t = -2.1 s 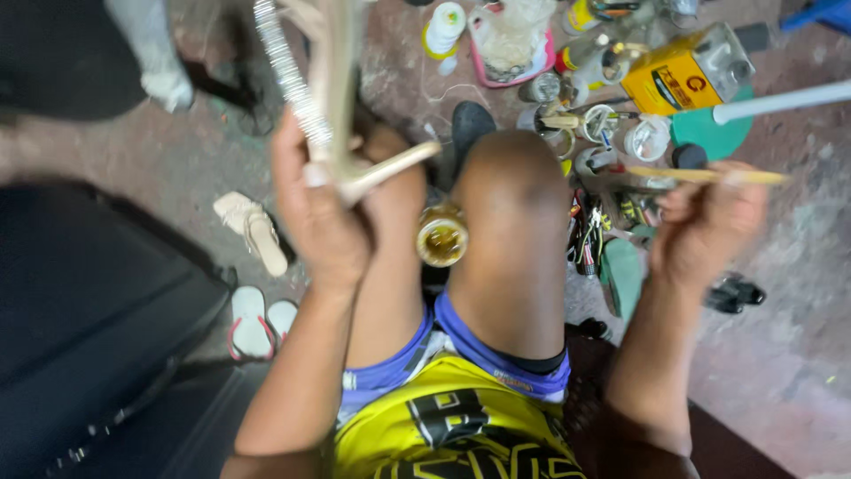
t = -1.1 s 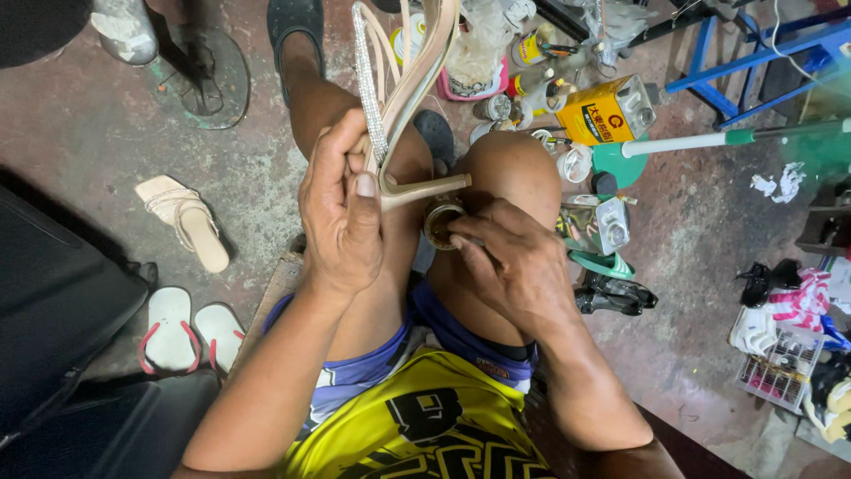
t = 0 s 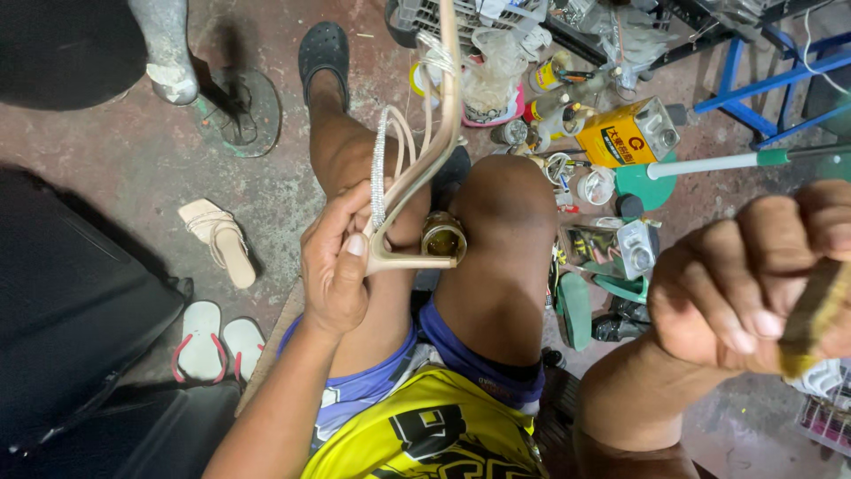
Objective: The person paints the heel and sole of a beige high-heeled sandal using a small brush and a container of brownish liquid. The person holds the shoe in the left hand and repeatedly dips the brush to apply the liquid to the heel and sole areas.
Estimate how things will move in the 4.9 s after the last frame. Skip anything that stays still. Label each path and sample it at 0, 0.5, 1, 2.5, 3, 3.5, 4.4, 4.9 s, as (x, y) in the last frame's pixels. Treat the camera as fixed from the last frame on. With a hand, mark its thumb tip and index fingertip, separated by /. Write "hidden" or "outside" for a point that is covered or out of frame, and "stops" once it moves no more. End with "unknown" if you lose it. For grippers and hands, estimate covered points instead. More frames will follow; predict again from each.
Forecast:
beige high-heeled sandal with rhinestone straps: (415, 170) (420, 161) (399, 147) (414, 185) (411, 185) (411, 185) (414, 173) (409, 177)
thin wooden brush stick: (814, 317) (611, 235) hidden (478, 217) (478, 212) (446, 206) (438, 233) (454, 196)
left hand: (359, 237)/(376, 186) (343, 238)/(374, 167) (334, 210)/(361, 161) (367, 271)/(361, 217) (363, 261)/(365, 215) (335, 248)/(360, 213) (367, 247)/(367, 201) (356, 248)/(360, 202)
right hand: outside/(823, 262) (662, 221)/(631, 238) unknown

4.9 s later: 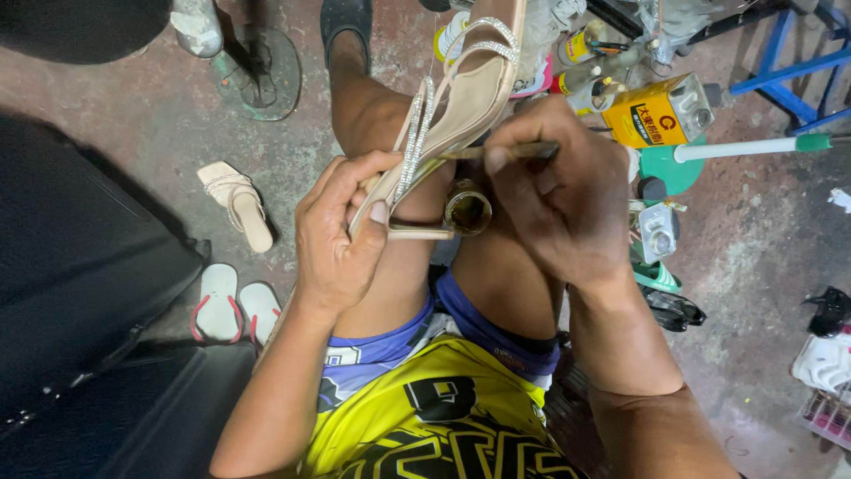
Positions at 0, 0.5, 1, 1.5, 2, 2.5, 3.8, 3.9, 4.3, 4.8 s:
beige high-heeled sandal with rhinestone straps: (445, 133) (430, 131) (390, 140) (404, 132) (408, 130) (428, 126) (428, 124) (426, 121) (428, 118) (419, 124)
thin wooden brush stick: (495, 153) (575, 135) (496, 220) (543, 207) (770, 210) (506, 180) (525, 140) (521, 140) (476, 172) (499, 136)
left hand: (388, 205)/(392, 159) (363, 201)/(372, 161) (324, 208)/(343, 168) (339, 209)/(352, 164) (334, 195)/(358, 160) (379, 205)/(378, 158) (377, 201)/(373, 154) (377, 199)/(372, 152) (387, 196)/(378, 151) (366, 189)/(370, 151)
right hand: (491, 148)/(501, 154) (597, 133)/(593, 131) (487, 216)/(493, 209) (578, 192)/(565, 188) outside/(798, 190) (524, 180)/(530, 171) (520, 128)/(540, 130) (516, 131)/(536, 133) (483, 161)/(489, 160) (513, 120)/(514, 125)

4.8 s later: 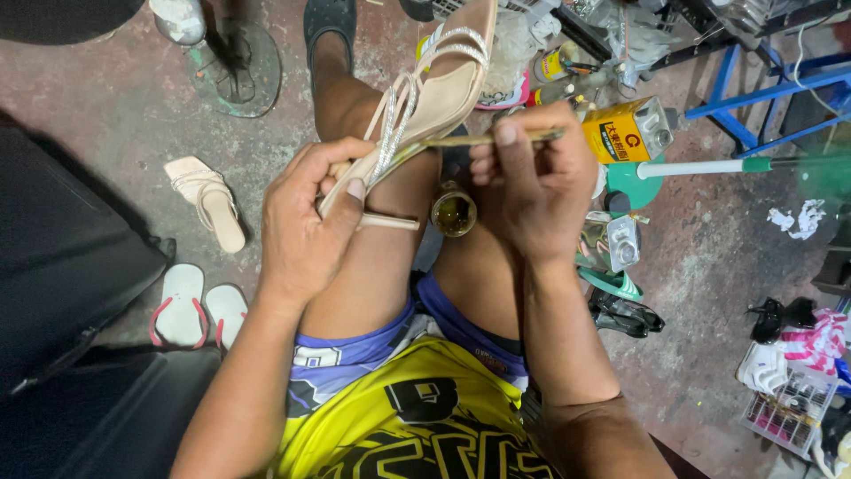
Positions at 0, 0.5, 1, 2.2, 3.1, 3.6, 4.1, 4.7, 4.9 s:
beige high-heeled sandal with rhinestone straps: (415, 122) (422, 119) (383, 119) (419, 115) (420, 114) (414, 112) (411, 109) (424, 104) (426, 104)
thin wooden brush stick: (492, 138) (520, 128) (505, 227) (527, 169) (497, 150) (512, 142) (522, 130) (501, 145) (489, 154)
left hand: (358, 184)/(364, 147) (351, 163)/(371, 139) (300, 143)/(344, 134) (361, 188)/(361, 147) (365, 183)/(360, 141) (363, 181)/(360, 141) (357, 176)/(357, 136) (381, 175)/(369, 130) (377, 174)/(368, 129)
right hand: (507, 124)/(507, 128) (522, 117)/(539, 121) (494, 230)/(502, 215) (557, 164)/(555, 166) (493, 142)/(508, 145) (505, 129)/(529, 139) (516, 116)/(537, 119) (506, 129)/(517, 146) (503, 138)/(513, 147)

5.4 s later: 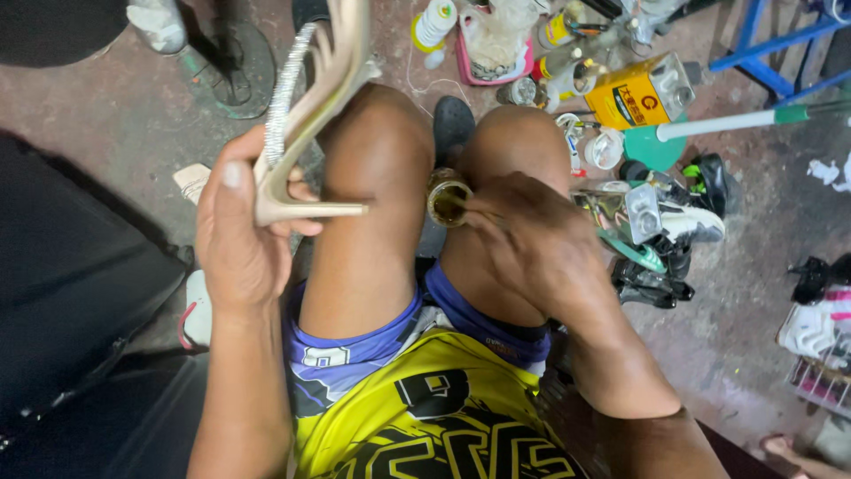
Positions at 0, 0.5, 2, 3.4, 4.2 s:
beige high-heeled sandal with rhinestone straps: (316, 104) (337, 115) (429, 119) (411, 118) (406, 118)
thin wooden brush stick: (472, 206) (473, 208) (515, 181) (510, 166) (567, 158)
left hand: (230, 163)/(279, 132) (251, 173)/(293, 144) (363, 204)/(358, 156) (357, 196)/(345, 146) (319, 169)/(349, 147)
right hand: (475, 219)/(480, 204) (481, 213)/(477, 201) (545, 193)/(541, 181) (522, 190)/(514, 169) (636, 180)/(624, 156)

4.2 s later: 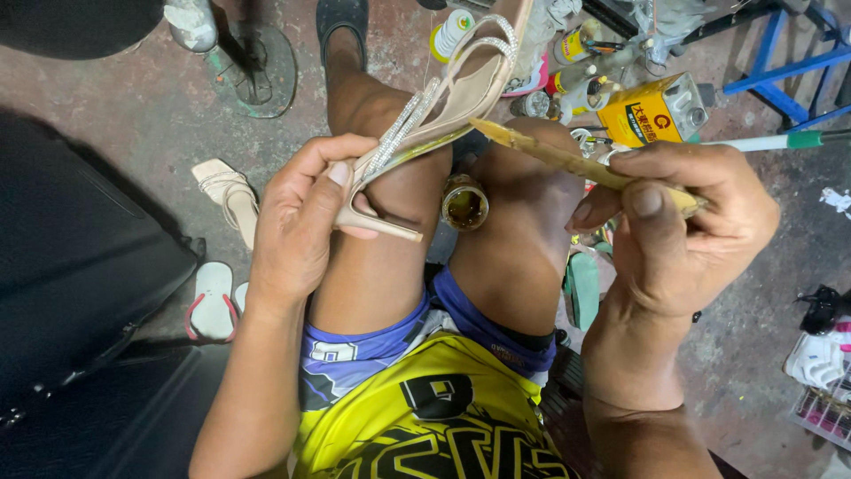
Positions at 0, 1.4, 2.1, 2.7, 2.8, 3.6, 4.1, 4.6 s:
beige high-heeled sandal with rhinestone straps: (428, 122) (421, 118) (422, 116) (408, 122) (404, 124) (417, 124) (421, 125) (436, 127)
thin wooden brush stick: (585, 166) (517, 157) (525, 153) (545, 203) (529, 212) (597, 207) (523, 171) (471, 172)
left hand: (342, 167)/(371, 147) (362, 185)/(360, 146) (363, 189)/(359, 146) (344, 184)/(344, 149) (336, 181)/(343, 151) (356, 183)/(358, 150) (360, 188)/(355, 147) (351, 168)/(370, 142)
right hand: (652, 189)/(640, 167) (525, 168)/(533, 159) (535, 166)/(544, 157) (554, 208)/(569, 200) (528, 217)/(534, 207) (626, 212)/(638, 204) (525, 180)/(535, 170) (480, 172)/(491, 165)

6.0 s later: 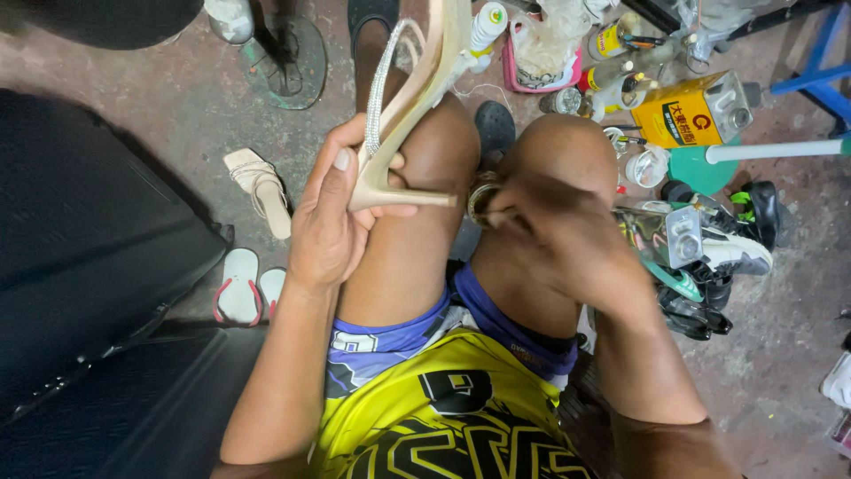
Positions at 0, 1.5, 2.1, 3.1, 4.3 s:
beige high-heeled sandal with rhinestone straps: (412, 96) (459, 120) (462, 114) (435, 111) (429, 101)
thin wooden brush stick: (508, 213) (500, 164) (509, 159) (583, 188) (504, 176)
left hand: (340, 154)/(377, 122) (406, 178)/(399, 149) (411, 177)/(399, 145) (389, 173)/(381, 148) (387, 166)/(370, 135)
right hand: (504, 220)/(505, 209) (503, 166)/(512, 164) (504, 166)/(513, 166) (609, 193)/(609, 181) (512, 183)/(530, 170)

